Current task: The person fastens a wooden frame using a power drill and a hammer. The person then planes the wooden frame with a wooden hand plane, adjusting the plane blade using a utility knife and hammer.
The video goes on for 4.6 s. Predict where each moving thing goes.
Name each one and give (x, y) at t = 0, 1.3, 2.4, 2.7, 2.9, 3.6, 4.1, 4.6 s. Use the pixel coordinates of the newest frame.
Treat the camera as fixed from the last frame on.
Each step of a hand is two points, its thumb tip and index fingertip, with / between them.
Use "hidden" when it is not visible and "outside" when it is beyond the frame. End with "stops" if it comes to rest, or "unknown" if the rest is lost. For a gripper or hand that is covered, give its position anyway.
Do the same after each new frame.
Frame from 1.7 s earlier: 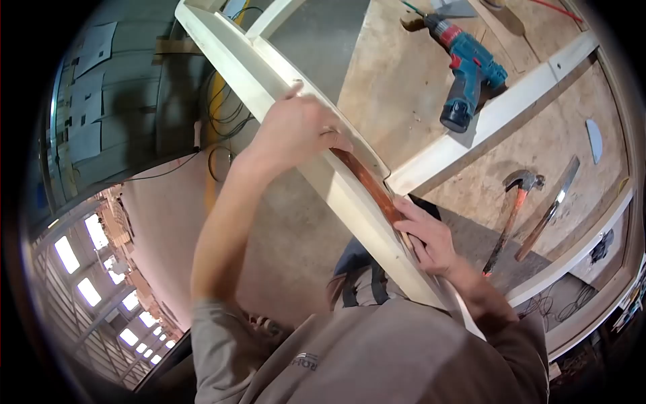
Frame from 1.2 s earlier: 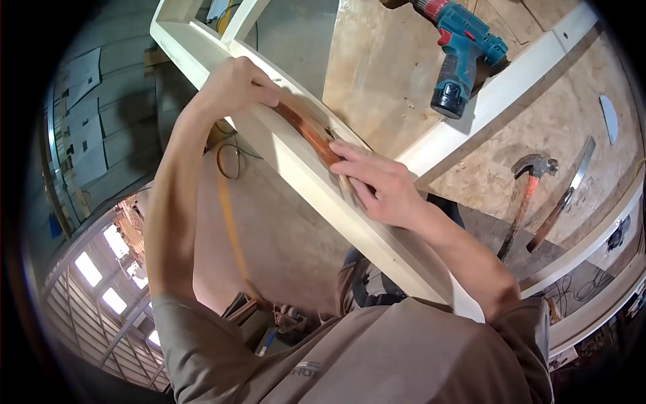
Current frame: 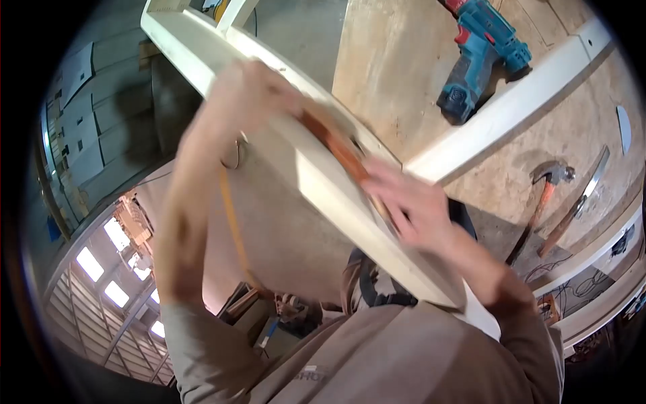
wooden hand plane: (335, 144) (322, 135) (567, 182) (421, 167) (376, 175) (355, 150) (347, 150) (375, 176)
left hand: (286, 105)/(290, 95) (276, 94)/(276, 84) (347, 226)/(376, 193) (320, 109)/(325, 71) (327, 126)/(331, 111) (303, 117)/(306, 107) (288, 106)/(295, 97) (323, 140)/(327, 129)
right hand: (385, 196)/(368, 185) (374, 185)/(354, 174) (581, 231)/(581, 219) (461, 228)/(461, 217) (427, 220)/(419, 209) (404, 212)/(396, 198) (394, 203)/(388, 186) (422, 227)/(417, 215)

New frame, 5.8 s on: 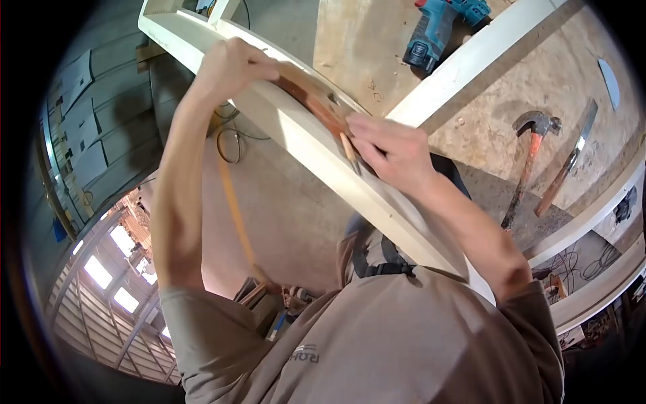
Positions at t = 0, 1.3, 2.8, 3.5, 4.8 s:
wooden hand plane: (313, 98) (281, 71) (391, 101) (372, 153) (329, 113)
left hand: (273, 78)/(274, 76) (243, 50)/(244, 47) (338, 116)/(336, 107) (324, 114)/(325, 106) (294, 86)/(288, 73)
right hand: (362, 139)/(357, 128) (321, 104)/(317, 93) (439, 159)/(440, 140) (414, 185)/(403, 173) (371, 167)/(348, 147)

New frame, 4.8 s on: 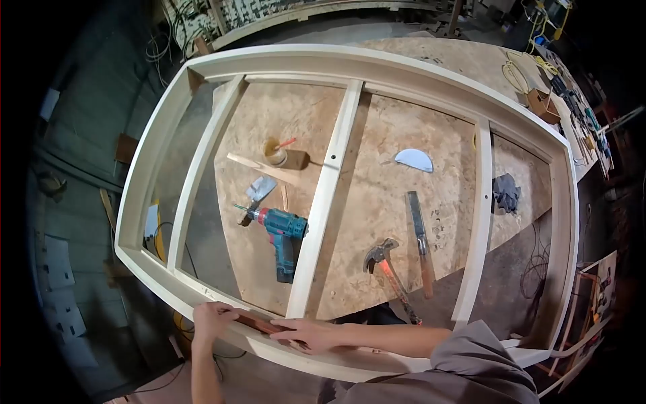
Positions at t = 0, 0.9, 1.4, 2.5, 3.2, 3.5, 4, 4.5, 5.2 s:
wooden hand plane: (257, 323) (292, 337) (302, 334) (255, 324) (206, 337) (190, 352) (216, 351) (221, 358) (224, 366)
flat gray metal scraper blade: (263, 189) (263, 189) (263, 189) (263, 189) (232, 165) (217, 153) (225, 353) (234, 360) (243, 366)
left hand: (235, 314)/(230, 308) (272, 345)/(282, 336) (284, 348)/(284, 332) (268, 336)/(248, 310) (221, 344)/(199, 322) (184, 365)/(195, 332) (229, 378)/(230, 339) (235, 391)/(237, 345) (241, 390)/(238, 360)
right hand: (291, 342)/(273, 336) (334, 344)/(323, 335) (334, 334)/(315, 330) (284, 199)/(283, 198) (247, 189)/(253, 182) (219, 172)/(219, 149) (239, 361)/(235, 355) (247, 367)/(247, 364) (250, 371)/(246, 356)

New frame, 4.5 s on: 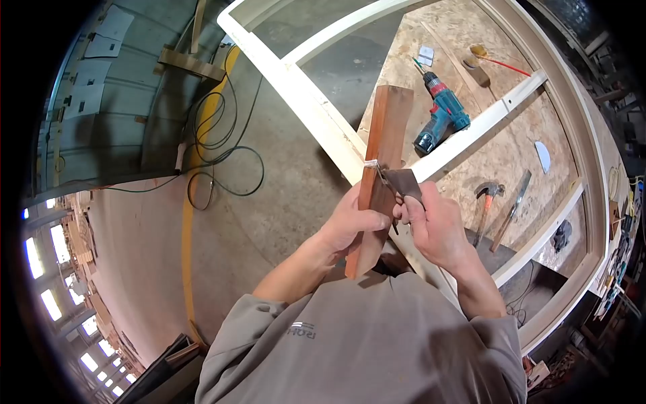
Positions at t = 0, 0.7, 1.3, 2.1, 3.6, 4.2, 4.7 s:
wooden hand plane: (380, 174) (383, 184) (401, 193) (410, 225) (423, 221) (433, 222) (438, 222)
flat gray metal scraper blade: (403, 184) (427, 197) (423, 196) (431, 228) (443, 235) (450, 239) (461, 237)
left hand: (386, 223)/(401, 172) (396, 225)/(401, 188) (404, 239)/(414, 194) (410, 263)/(417, 226) (418, 265)/(429, 210) (422, 274)/(446, 217) (420, 273)/(441, 215)
right hand: (406, 201)/(410, 198) (424, 207)/(429, 188) (415, 208)/(424, 199) (426, 243)/(436, 227) (432, 238)/(440, 234) (433, 244)/(443, 245) (443, 238)/(454, 241)

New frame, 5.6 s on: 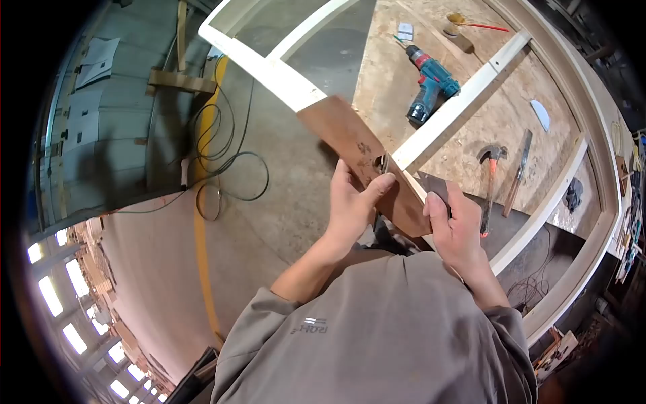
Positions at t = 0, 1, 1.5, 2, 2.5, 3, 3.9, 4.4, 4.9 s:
wooden hand plane: (368, 164) (473, 311) (519, 369) (556, 345) (583, 331) (612, 302) (630, 270) (631, 260) (635, 263)
flat gray metal scraper blade: (434, 188) (493, 356) (496, 376) (537, 357) (571, 334) (593, 314) hidden hidden hidden
left hand: (390, 175)/(373, 152) (479, 307)/(480, 299) (529, 366)/(528, 359) (564, 339)/(564, 333) (589, 325)/(588, 323) (614, 300)/(611, 301) (633, 267)/(628, 272) (634, 258)/(631, 258) (636, 263)/(635, 259)
right hand: (429, 198)/(427, 184) (478, 348)/(484, 341) (497, 376)/(498, 372) (538, 358)/(536, 356) (571, 335)/(571, 334) (593, 314)/(593, 312) (613, 288)/(612, 287) (617, 278)/(617, 277) (628, 252)/(627, 252)

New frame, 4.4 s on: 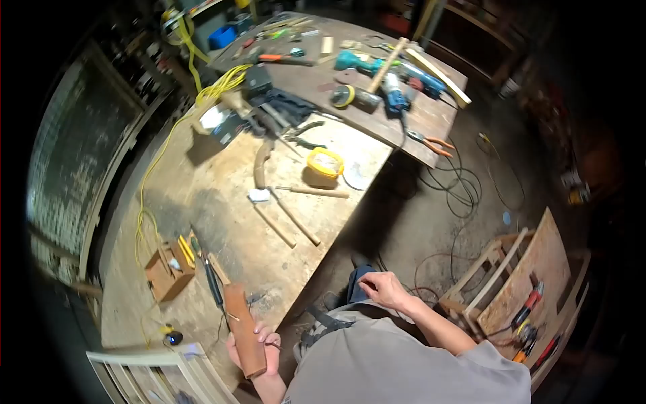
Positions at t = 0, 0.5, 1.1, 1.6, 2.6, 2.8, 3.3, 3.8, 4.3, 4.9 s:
wooden hand plane: (244, 329) (248, 318) (230, 354) (228, 339) (274, 270) (273, 270) (279, 271) (280, 269) (278, 268) (283, 277)
yellow utility knife: (188, 248) (188, 248) (181, 241) (182, 213) (303, 259) stops
left hand: (229, 331)/(252, 312) (238, 325)/(248, 298) (242, 347)/(226, 356) (250, 349)/(224, 344) (284, 285)/(265, 275) (284, 284)/(263, 276) (292, 287)/(270, 281) (294, 282)/(275, 283) (288, 280)/(272, 282) (295, 292)/(276, 286)
right hand: (363, 283)/(362, 280) (323, 196)/(324, 198) (185, 250)/(184, 235) (179, 219)/(184, 219) (310, 255)/(304, 252) (310, 254)/(304, 252) (308, 253)/(310, 251) (310, 251)/(308, 249) (308, 251)/(303, 250) (314, 248)/(299, 251)

